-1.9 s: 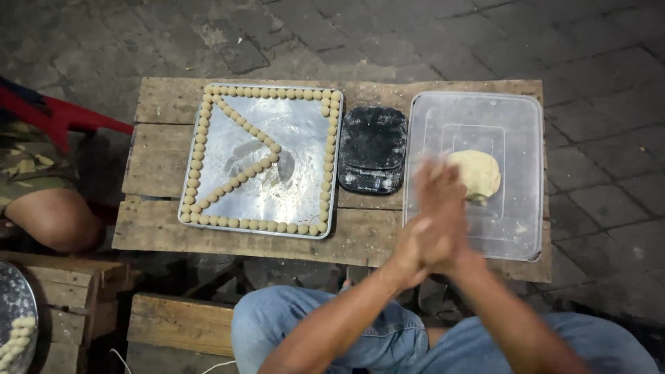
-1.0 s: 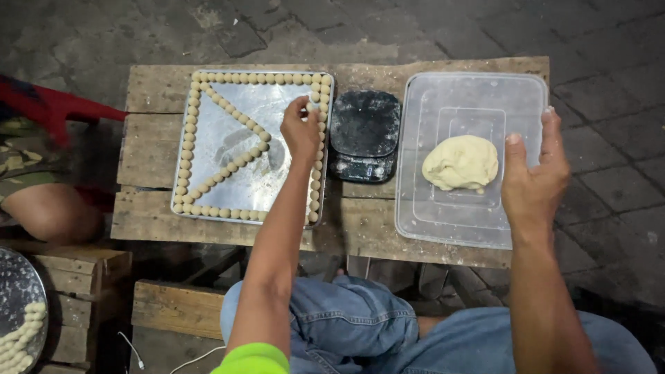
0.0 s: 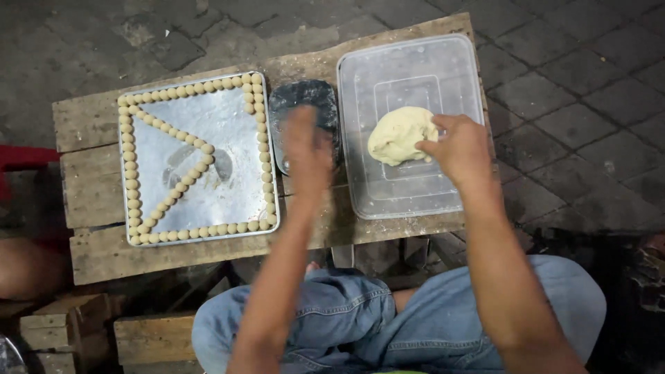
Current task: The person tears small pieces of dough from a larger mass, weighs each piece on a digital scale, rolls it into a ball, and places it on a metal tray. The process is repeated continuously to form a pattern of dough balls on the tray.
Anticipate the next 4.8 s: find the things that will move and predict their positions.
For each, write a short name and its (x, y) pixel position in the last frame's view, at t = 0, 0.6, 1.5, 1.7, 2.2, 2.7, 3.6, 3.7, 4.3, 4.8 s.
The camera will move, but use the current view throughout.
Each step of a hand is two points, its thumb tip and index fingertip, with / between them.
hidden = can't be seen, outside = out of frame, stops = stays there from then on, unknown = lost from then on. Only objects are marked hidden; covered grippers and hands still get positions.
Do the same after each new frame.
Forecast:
small dough ball: hidden hidden (402, 136) (404, 136) (403, 140) (391, 142) (300, 123) stops
left hand: (324, 134)/(313, 106) (401, 159)/(411, 126) (398, 149)/(394, 138) (400, 149)/(396, 142) (398, 141)/(398, 135) (401, 149)/(389, 130) (300, 120)/(280, 104) (279, 125)/(262, 113) (313, 302)/(314, 277) (393, 188)/(387, 168)
right hand: (419, 146)/(431, 120) (417, 149)/(420, 138) (399, 146)/(407, 124) (404, 141)/(410, 125) (430, 120)/(434, 103) (397, 138)/(406, 124) (417, 123)/(421, 118) (420, 122)/(422, 118) (445, 124)/(445, 116) (422, 147)/(426, 136)

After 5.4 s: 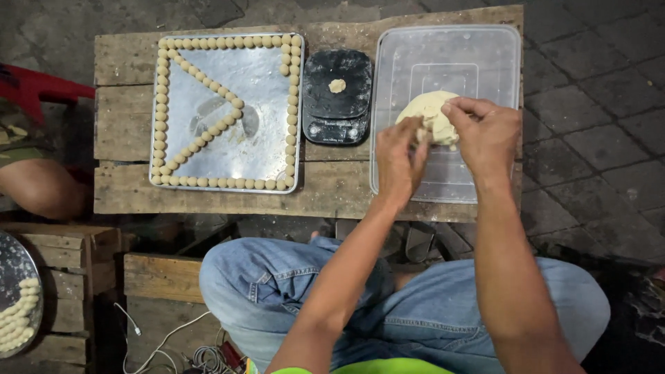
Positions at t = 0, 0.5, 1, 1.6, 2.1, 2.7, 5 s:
small dough ball: (337, 85) (337, 85) (338, 84) (372, 109) (379, 132) (382, 137) (374, 168)
left hand: (430, 143)/(423, 120) (379, 103)/(377, 101) (337, 90)/(331, 83) (372, 118)/(369, 107) (373, 136)/(369, 122) (374, 135)/(378, 134) (381, 124)/(407, 125)
right hand: (445, 111)/(448, 105) (428, 104)/(425, 102) (432, 105)/(432, 100) (404, 115)/(404, 113) (385, 137)/(392, 128) (383, 146)/(391, 131) (363, 172)/(372, 120)

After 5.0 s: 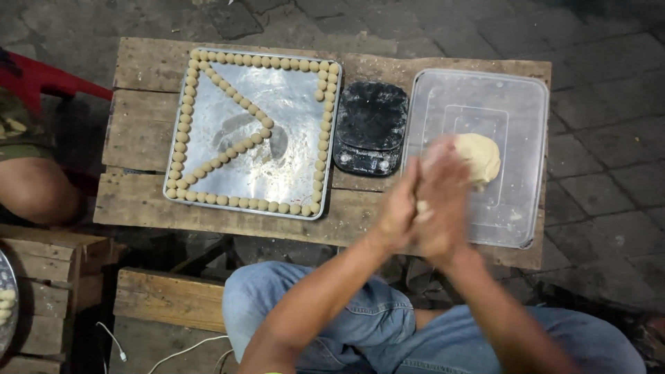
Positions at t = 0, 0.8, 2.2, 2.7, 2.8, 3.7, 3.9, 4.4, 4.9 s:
large dough mass: (475, 160) (475, 160) (475, 160) (475, 160) (475, 160) (457, 155) (458, 157) (462, 167) (468, 169)
small dough ball: (423, 209) (393, 155) (316, 104) stops
small dough ball: hidden hidden hidden hidden hidden hidden hidden (475, 208) (488, 219)
left hand: (431, 164)/(454, 166) (403, 155)/(411, 150) (316, 106)/(307, 87) (391, 170)/(387, 140) (419, 203)/(424, 174) (445, 234)/(443, 207) (452, 232)/(445, 207) (451, 236)/(440, 204) (452, 237)/(445, 207)
right hand: (410, 211)/(425, 161) (498, 158)/(515, 113) (506, 143)/(517, 122) (510, 154)/(514, 142) (515, 162)/(521, 148) (476, 177)/(486, 171) (472, 182)/(484, 173) (478, 211)/(487, 195) (492, 218)/(494, 205)

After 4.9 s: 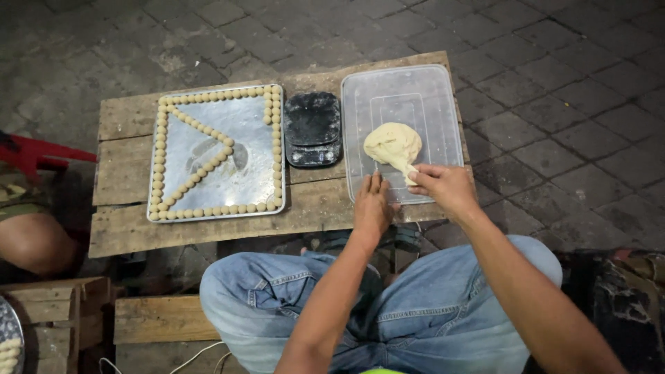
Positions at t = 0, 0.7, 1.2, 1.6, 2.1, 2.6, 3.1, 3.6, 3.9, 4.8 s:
small dough ball: (410, 177) (375, 142) (314, 117) (312, 119) (312, 119) (312, 119) (327, 122) (352, 143) (355, 140) (358, 142)
left hand: (398, 206)/(386, 182) (377, 148)/(375, 137) (306, 115)/(304, 112) (373, 192)/(374, 201) (391, 264)/(386, 259) (321, 161)/(320, 158) (329, 130)/(324, 123) (352, 147)/(343, 134) (350, 142)/(346, 133) (351, 142)/(354, 140)
right hand: (410, 173)/(414, 165) (414, 142)/(406, 144) (420, 132)/(416, 136) (428, 119)/(428, 119) (439, 133)/(438, 133) (415, 106)/(414, 105) (370, 135)/(372, 128) (355, 146)/(355, 140) (362, 145)/(363, 136) (361, 143)/(364, 138)

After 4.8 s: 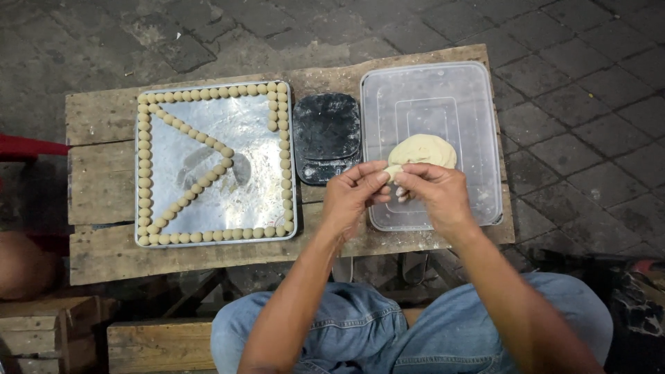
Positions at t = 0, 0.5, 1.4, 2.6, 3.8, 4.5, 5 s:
small dough ball: (393, 172) (396, 195) (383, 193) hidden (271, 139) (277, 138) (277, 138)
left hand: (385, 174)/(387, 168) (395, 194)/(396, 177) (380, 171)/(397, 161) (385, 168)/(414, 166) (266, 141)/(259, 127) (268, 140)/(257, 122) (400, 186)/(422, 152)
right hand: (398, 175)/(400, 168) (403, 191)/(400, 195) (379, 194)/(386, 181) (394, 202)/(391, 156) (498, 130)/(505, 107) (474, 155)/(477, 139) (424, 190)/(454, 175)

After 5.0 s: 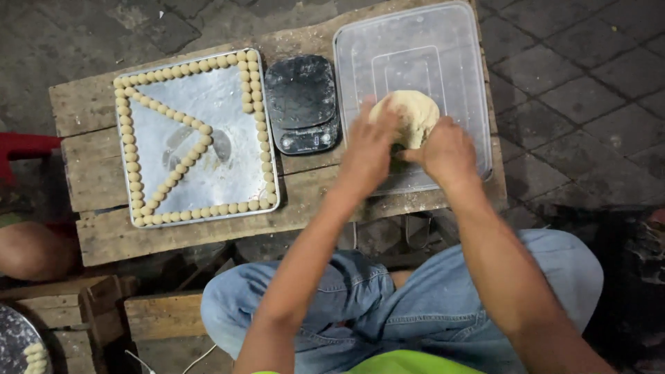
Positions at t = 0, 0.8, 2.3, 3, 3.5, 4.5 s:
small dough piece: hidden (425, 115) (301, 94) (301, 94) (314, 90) (301, 93)
left hand: (381, 148)/(398, 110) (416, 158)/(422, 113) (393, 144)/(396, 117) (414, 146)/(404, 120) (316, 99)/(314, 87) (276, 93)/(267, 82)
right hand: (407, 151)/(439, 132) (420, 129)/(426, 121) (417, 129)/(424, 109) (411, 119)/(412, 111) (403, 109)/(402, 108) (414, 102)/(416, 98)

